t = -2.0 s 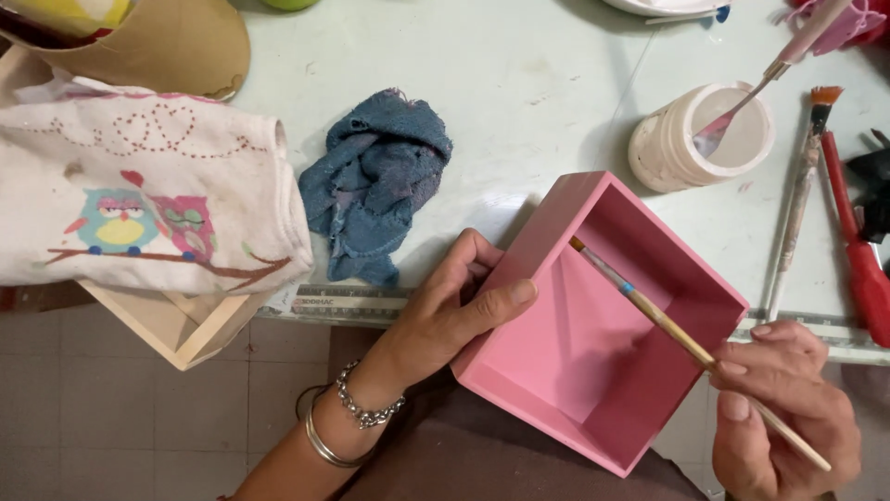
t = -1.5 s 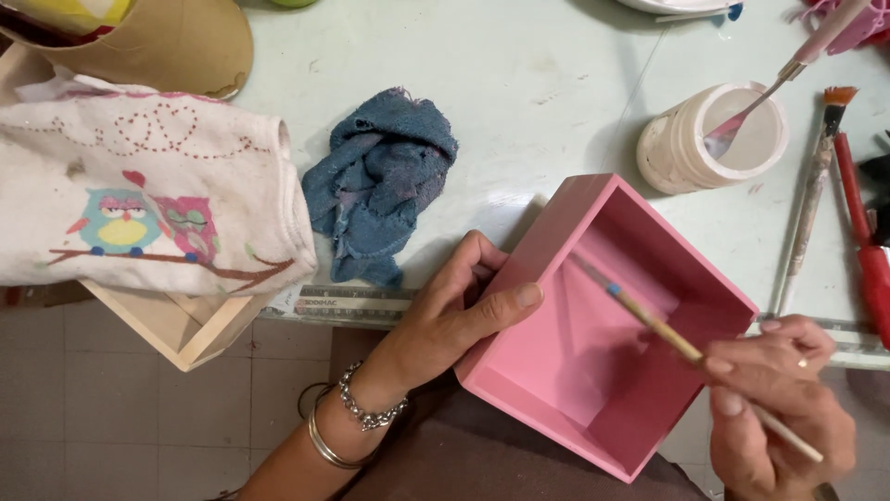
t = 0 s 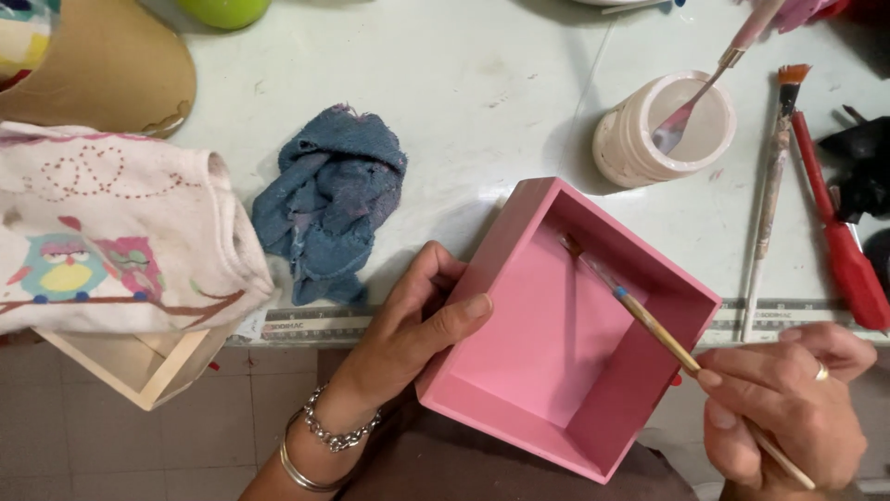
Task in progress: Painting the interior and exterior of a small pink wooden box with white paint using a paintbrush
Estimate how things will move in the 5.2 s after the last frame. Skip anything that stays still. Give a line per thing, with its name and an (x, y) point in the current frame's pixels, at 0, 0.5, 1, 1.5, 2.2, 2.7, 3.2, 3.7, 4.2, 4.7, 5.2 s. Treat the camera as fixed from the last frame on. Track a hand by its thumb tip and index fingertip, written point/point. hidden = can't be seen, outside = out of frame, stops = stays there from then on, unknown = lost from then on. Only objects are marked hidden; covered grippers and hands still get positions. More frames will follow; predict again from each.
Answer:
wooden paintbrush with blue band: (688, 362) (660, 333) (708, 384) (718, 399) (722, 361) (719, 401) (708, 438) (741, 367) (719, 429) (720, 385) (691, 327)
left hand: (479, 303)/(464, 290) (481, 303)/(467, 293) (482, 296)/(471, 289) (476, 274)/(465, 288) (476, 276)/(465, 287) (482, 287)/(469, 287) stops
right hand: (729, 394)/(704, 386) (705, 363)/(683, 364) (750, 411)/(727, 415) (761, 425)/(728, 421) (769, 397)/(729, 387) (757, 430)/(736, 422) (754, 462)/(740, 449) (804, 428)/(776, 416) (782, 451)/(754, 441) (789, 434)/(753, 404) (744, 370)/(732, 346)

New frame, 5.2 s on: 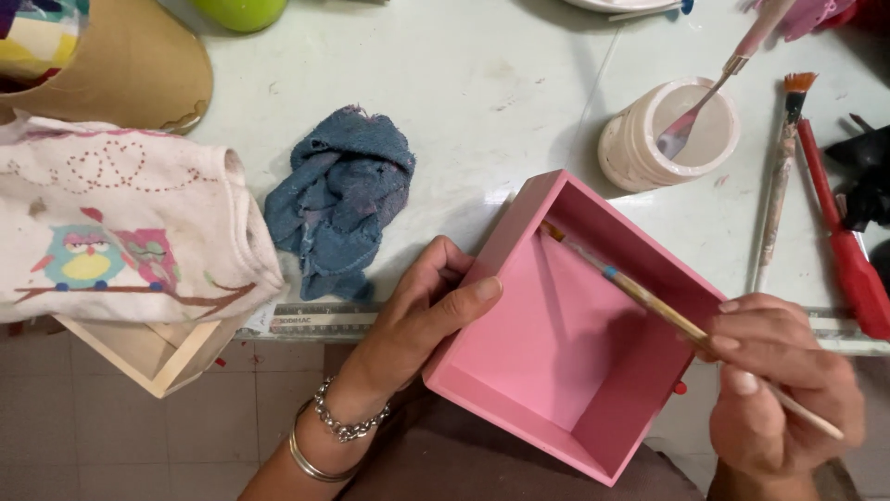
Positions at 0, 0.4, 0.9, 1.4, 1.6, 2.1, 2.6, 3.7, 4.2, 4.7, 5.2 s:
small pink wooden box: (576, 326) (575, 327) (573, 327) (563, 321) (561, 318) (565, 311) (568, 311) (564, 319) (566, 319) (571, 322) (574, 322)
wooden paintbrush with blue band: (693, 331) (703, 330) (627, 398) (643, 402) (631, 405) (624, 407) (643, 418) (675, 374) (661, 411) (696, 345) (698, 352)
left hand: (489, 284)/(478, 285) (489, 289)/(477, 286) (488, 292)/(473, 290) (488, 300)/(465, 294) (485, 299)/(461, 292) (487, 298)/(464, 289) (489, 296)/(466, 289) (485, 298)/(463, 291) (487, 298)/(463, 292) (490, 298)/(471, 290) (491, 295)/(473, 289)
right hand: (744, 374)/(732, 350) (740, 368)/(734, 352) (671, 412)/(648, 399) (669, 421)/(646, 412) (650, 417)/(631, 407) (655, 417)/(631, 416) (697, 438)/(687, 439) (738, 407)/(708, 398) (716, 423)/(697, 438) (737, 378)/(724, 360) (752, 390)/(728, 378)

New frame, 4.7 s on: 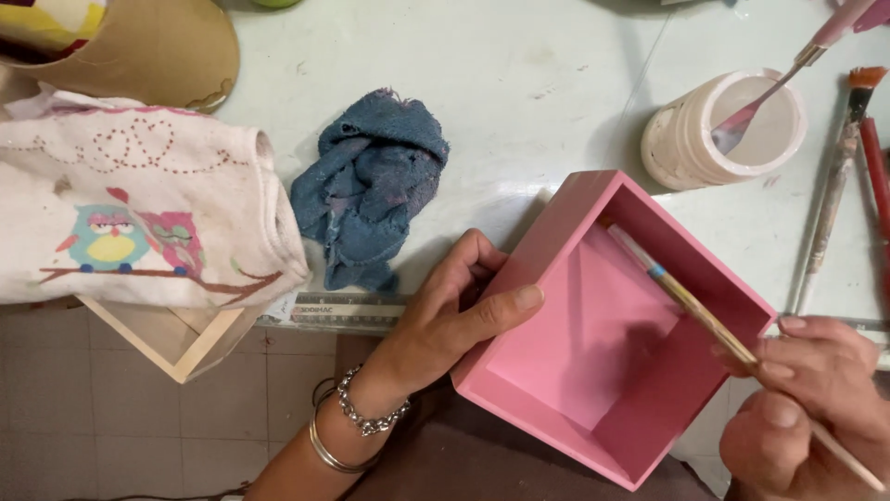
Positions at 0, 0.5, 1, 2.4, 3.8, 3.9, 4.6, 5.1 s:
wooden paintbrush with blue band: (744, 356) (744, 363) (718, 349) (750, 384) outside outside outside outside
right hand: (790, 394)/(773, 374) (807, 408)/(776, 392) (761, 390)/(751, 377) (818, 419)/(777, 407) outside outside outside outside

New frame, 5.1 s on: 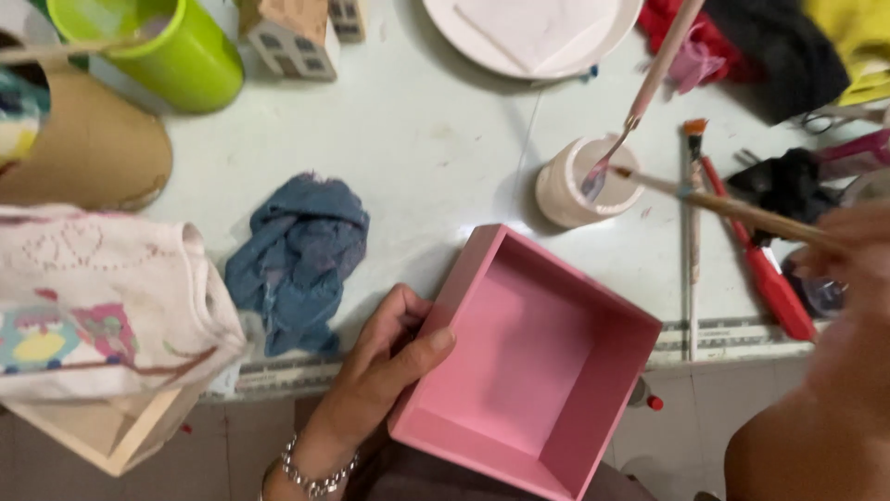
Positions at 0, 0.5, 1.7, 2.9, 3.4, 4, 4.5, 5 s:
wooden paintbrush with blue band: (765, 223) (678, 416) (756, 361) hidden (629, 439) (634, 412) (590, 462) (628, 412)
right hand: (825, 239)/(781, 222) (737, 443)/(699, 413) (822, 401)/(818, 397) unknown

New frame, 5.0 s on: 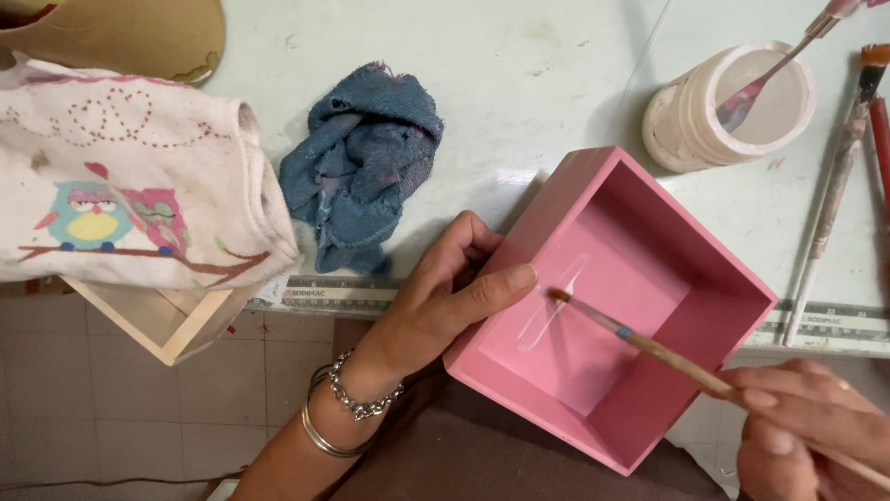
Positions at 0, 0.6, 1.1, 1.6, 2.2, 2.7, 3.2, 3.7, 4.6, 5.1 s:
wooden paintbrush with blue band: (715, 384) (684, 426) (730, 403) outside outside outside (808, 398) (751, 387) (763, 404) (780, 422)
right hand: (765, 425)/(732, 408) (731, 448)/(714, 438) (776, 425)/(757, 429) outside outside outside (862, 403)/(812, 414) (785, 405)/(753, 412) (820, 438)/(797, 436) (820, 453)/(774, 449)

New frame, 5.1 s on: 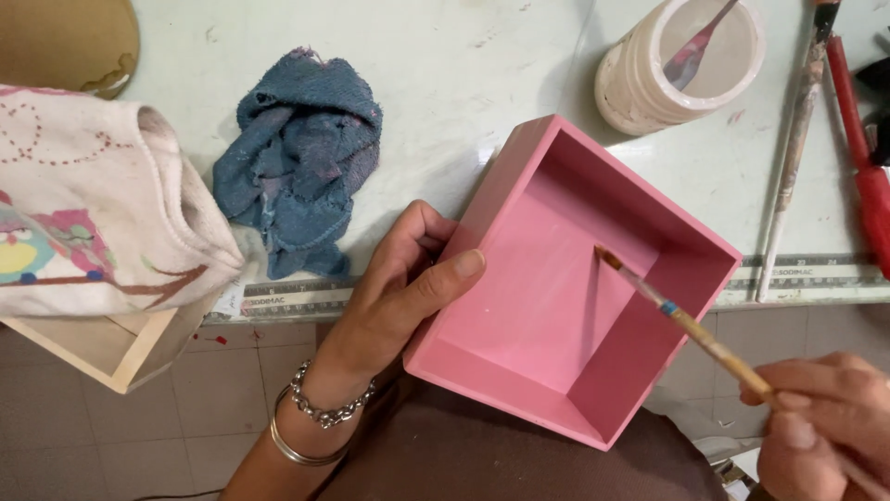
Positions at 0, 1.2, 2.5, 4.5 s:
small pink wooden box: (570, 283) (570, 287) (572, 290) (543, 185)
wooden paintbrush with blue band: (751, 380) (757, 357) (731, 301) (739, 348)
left hand: (472, 263)/(463, 253) (465, 251)/(463, 255) (467, 253)/(460, 259) (415, 348)/(372, 261)
right hand: (789, 407)/(747, 407) (785, 377)/(777, 386) (765, 316)/(748, 302) (780, 358)/(819, 336)

